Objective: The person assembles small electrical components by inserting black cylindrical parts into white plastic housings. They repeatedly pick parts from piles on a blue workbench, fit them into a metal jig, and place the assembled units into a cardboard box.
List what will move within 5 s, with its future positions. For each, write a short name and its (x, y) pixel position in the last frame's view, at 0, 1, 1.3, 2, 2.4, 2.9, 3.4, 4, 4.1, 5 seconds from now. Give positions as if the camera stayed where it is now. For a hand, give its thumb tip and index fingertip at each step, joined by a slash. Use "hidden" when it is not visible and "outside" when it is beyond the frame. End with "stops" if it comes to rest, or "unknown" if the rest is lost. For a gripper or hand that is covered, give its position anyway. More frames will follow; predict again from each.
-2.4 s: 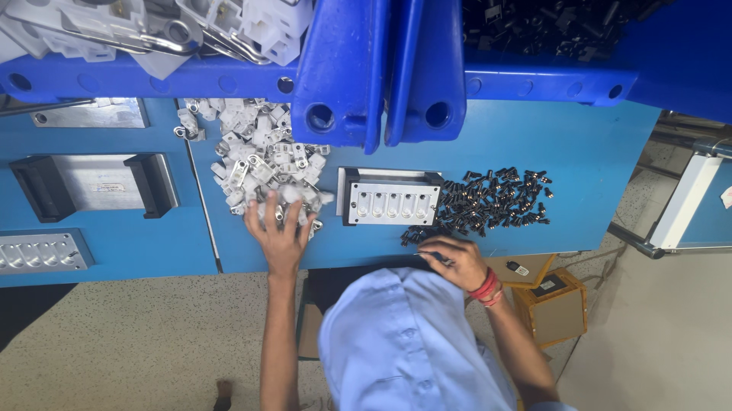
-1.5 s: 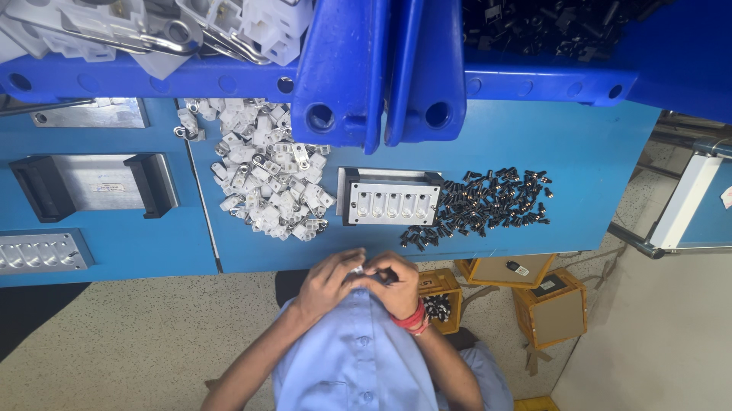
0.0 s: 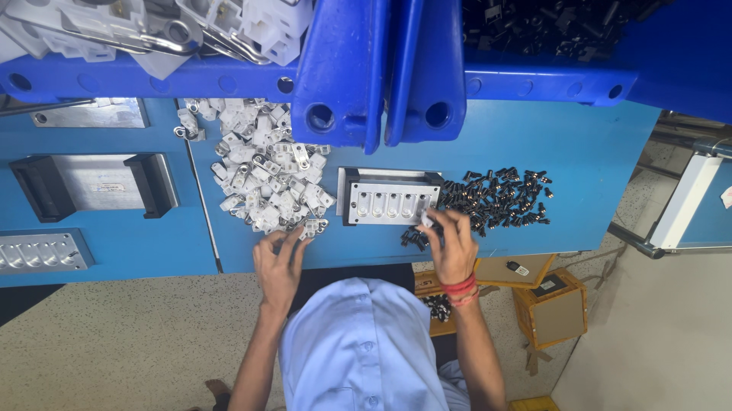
white plastic housing: (302, 232) (360, 266) (357, 278) (364, 282) (402, 242) (408, 205) stops
white plastic housing: (317, 226) (317, 226) (317, 226) (317, 226) (317, 226) (316, 227) (366, 266) (352, 267) (352, 268) (396, 204)
thin black pointed tool: hidden hidden (387, 283) (386, 302) (391, 295) (395, 286) (400, 278) (383, 302) (379, 303) hidden
left hand: (310, 244)/(300, 229) (365, 271)/(367, 252) (361, 284)/(366, 264) (368, 287)/(373, 263) (348, 262)/(331, 248) (322, 235)/(306, 231) (366, 275)/(370, 257) (357, 271)/(362, 251) (356, 273)/(361, 254) (317, 242)/(293, 239)
right hand: (417, 228)/(429, 211) (392, 275)/(395, 262) (365, 282)/(373, 271) (387, 315)/(382, 306) (398, 252)/(406, 234) (404, 239)/(411, 226) (383, 280)/(383, 271) (389, 313)/(381, 303) (377, 317)/(372, 306) (393, 216)/(403, 195)

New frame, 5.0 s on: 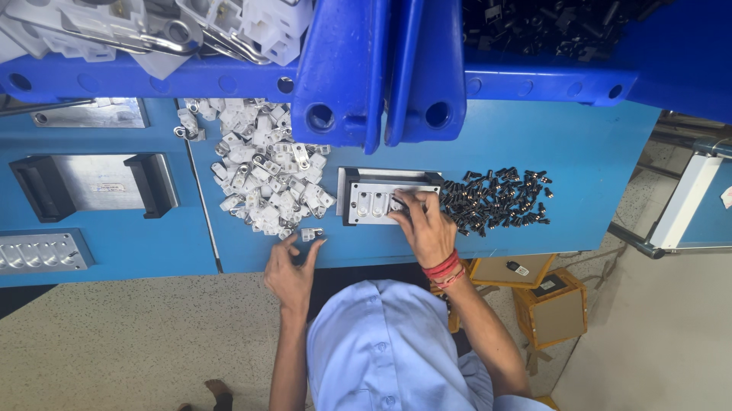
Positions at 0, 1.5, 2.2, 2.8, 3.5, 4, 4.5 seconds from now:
white plastic housing: (310, 234) (354, 279) (368, 255) (380, 234) (379, 204) stops
white plastic housing: (326, 200) (326, 200) (326, 200) (326, 200) (327, 198) (332, 222) (360, 270)
thin black pointed tool: hidden (383, 271) (366, 313) (407, 280) (448, 248) hidden hidden
left hand: (317, 243)/(293, 240) (354, 284)/(364, 264) (340, 283)/(348, 265) (346, 252)/(347, 228) (330, 219)/(334, 203) (337, 235)/(330, 218) (357, 269)/(359, 259)
right hand: (393, 217)/(403, 195) (384, 283)/(371, 278) (357, 312)/(355, 306) (373, 248)/(381, 228) (432, 237)/(436, 227) (414, 237)/(417, 229) (376, 295)/(379, 279)

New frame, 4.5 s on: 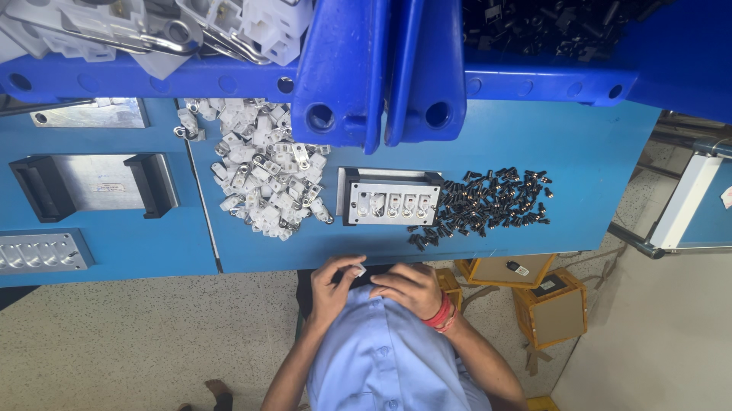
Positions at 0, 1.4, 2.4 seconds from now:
white plastic housing: (359, 271) (363, 206) (362, 202)
thin black pointed tool: hidden (413, 277) (437, 283)
left hand: (357, 269)/(358, 259) (365, 218)/(360, 195) (384, 225)/(376, 199)
right hand: (376, 296)/(378, 280) (407, 292)/(416, 287) (429, 280)/(434, 276)

